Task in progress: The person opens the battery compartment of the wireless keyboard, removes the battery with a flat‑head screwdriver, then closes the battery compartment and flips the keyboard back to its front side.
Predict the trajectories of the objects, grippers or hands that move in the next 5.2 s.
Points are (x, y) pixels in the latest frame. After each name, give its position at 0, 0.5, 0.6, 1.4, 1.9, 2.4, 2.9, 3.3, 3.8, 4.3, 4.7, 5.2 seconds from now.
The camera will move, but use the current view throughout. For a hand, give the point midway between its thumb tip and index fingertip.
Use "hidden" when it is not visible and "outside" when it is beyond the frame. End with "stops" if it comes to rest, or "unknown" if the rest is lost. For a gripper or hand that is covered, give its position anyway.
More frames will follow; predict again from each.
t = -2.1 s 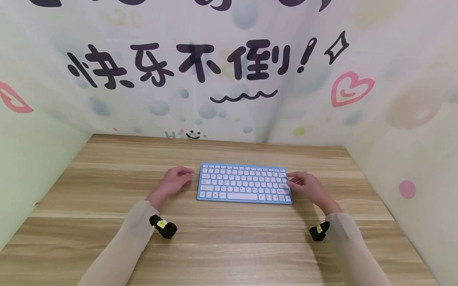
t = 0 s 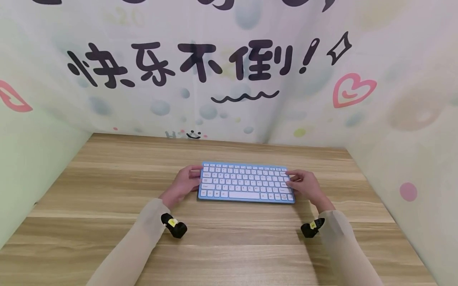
blue wireless keyboard with white keys: (246, 183) (243, 180) (243, 179) (242, 177) (237, 174) (235, 171) (233, 169) (231, 166) (230, 162) (229, 158) (225, 155) (221, 152)
left hand: (201, 174) (199, 167) (198, 166) (197, 164) (195, 160) (194, 154) (191, 150) (192, 143) (193, 135) (197, 125) (197, 120) (197, 114)
right hand: (285, 178) (283, 176) (282, 175) (281, 173) (277, 172) (275, 170) (271, 170) (269, 170) (266, 168) (263, 168) (257, 170) (246, 169)

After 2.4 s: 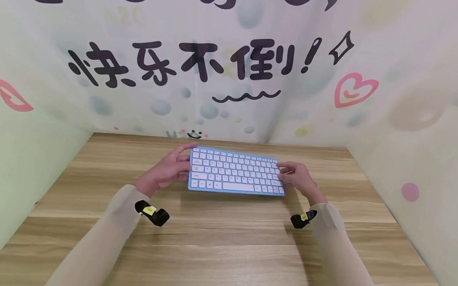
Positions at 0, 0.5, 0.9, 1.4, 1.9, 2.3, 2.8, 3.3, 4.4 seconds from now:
blue wireless keyboard with white keys: (236, 171) (234, 169) (233, 166) (231, 162) (230, 158) (226, 155) (222, 152) (221, 150) (220, 142)
left hand: (195, 154) (192, 150) (193, 143) (195, 135) (198, 125) (198, 119) (199, 113) (202, 110) (207, 107)
right hand: (276, 170) (272, 170) (270, 170) (267, 168) (264, 168) (259, 170) (248, 169) (232, 169) (225, 164)

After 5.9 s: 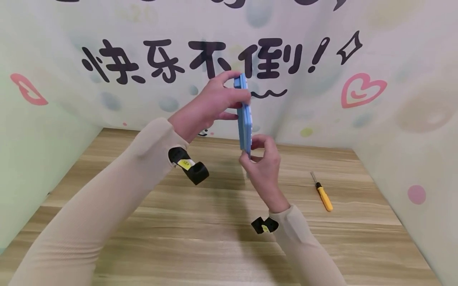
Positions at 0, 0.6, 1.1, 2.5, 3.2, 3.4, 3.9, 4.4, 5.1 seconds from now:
blue wireless keyboard with white keys: (245, 129) (246, 135) (247, 134) (255, 133) (260, 130) (261, 129) (263, 125) (263, 127) (261, 133)
small blue battery cover: hidden hidden hidden (262, 96) (268, 94) (271, 92) (274, 89) (272, 89) (274, 100)
left hand: (246, 85) (254, 90) (258, 92) (228, 125) (212, 143) (210, 147) (214, 153) (216, 155) (212, 157)
right hand: (248, 146) (255, 144) (260, 142) (268, 142) (275, 139) (276, 138) (278, 136) (279, 135) (295, 130)

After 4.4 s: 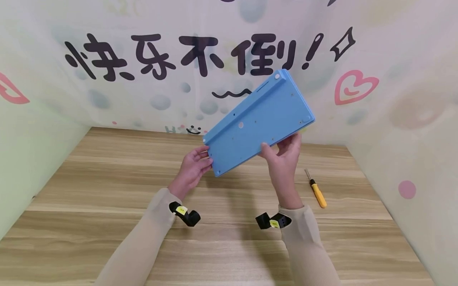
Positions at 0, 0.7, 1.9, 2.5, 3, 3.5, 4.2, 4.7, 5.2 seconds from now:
blue wireless keyboard with white keys: (257, 125) (255, 131) (242, 152) (243, 162) (244, 170) (245, 175) stops
small blue battery cover: (266, 87) (268, 97) (271, 129) (273, 144) (273, 155) (272, 163) stops
left hand: (210, 154) (205, 156) (191, 156) (195, 160) (200, 166) (203, 170) stops
right hand: (274, 133) (290, 129) (289, 144) (289, 158) (288, 171) (285, 178) (284, 182) stops

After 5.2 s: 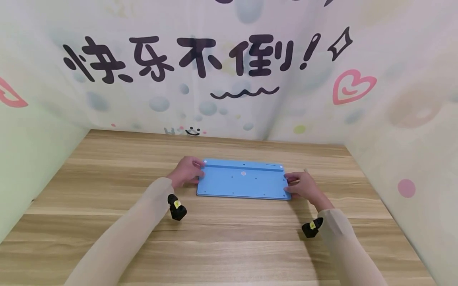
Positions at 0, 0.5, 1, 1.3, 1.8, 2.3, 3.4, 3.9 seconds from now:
left hand: (204, 171) (217, 162) (233, 159) (243, 159) (257, 162) (269, 165) stops

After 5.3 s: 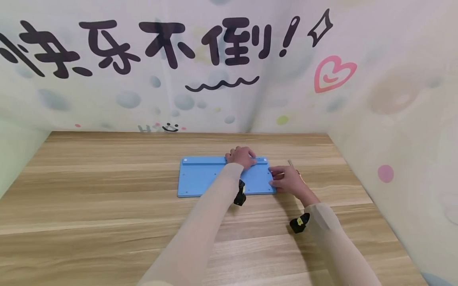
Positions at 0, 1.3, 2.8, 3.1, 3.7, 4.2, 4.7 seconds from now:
small blue battery cover: (258, 160) (255, 160) (241, 154) (239, 154) stops
left hand: (254, 160) (253, 158) (236, 152) (233, 151) stops

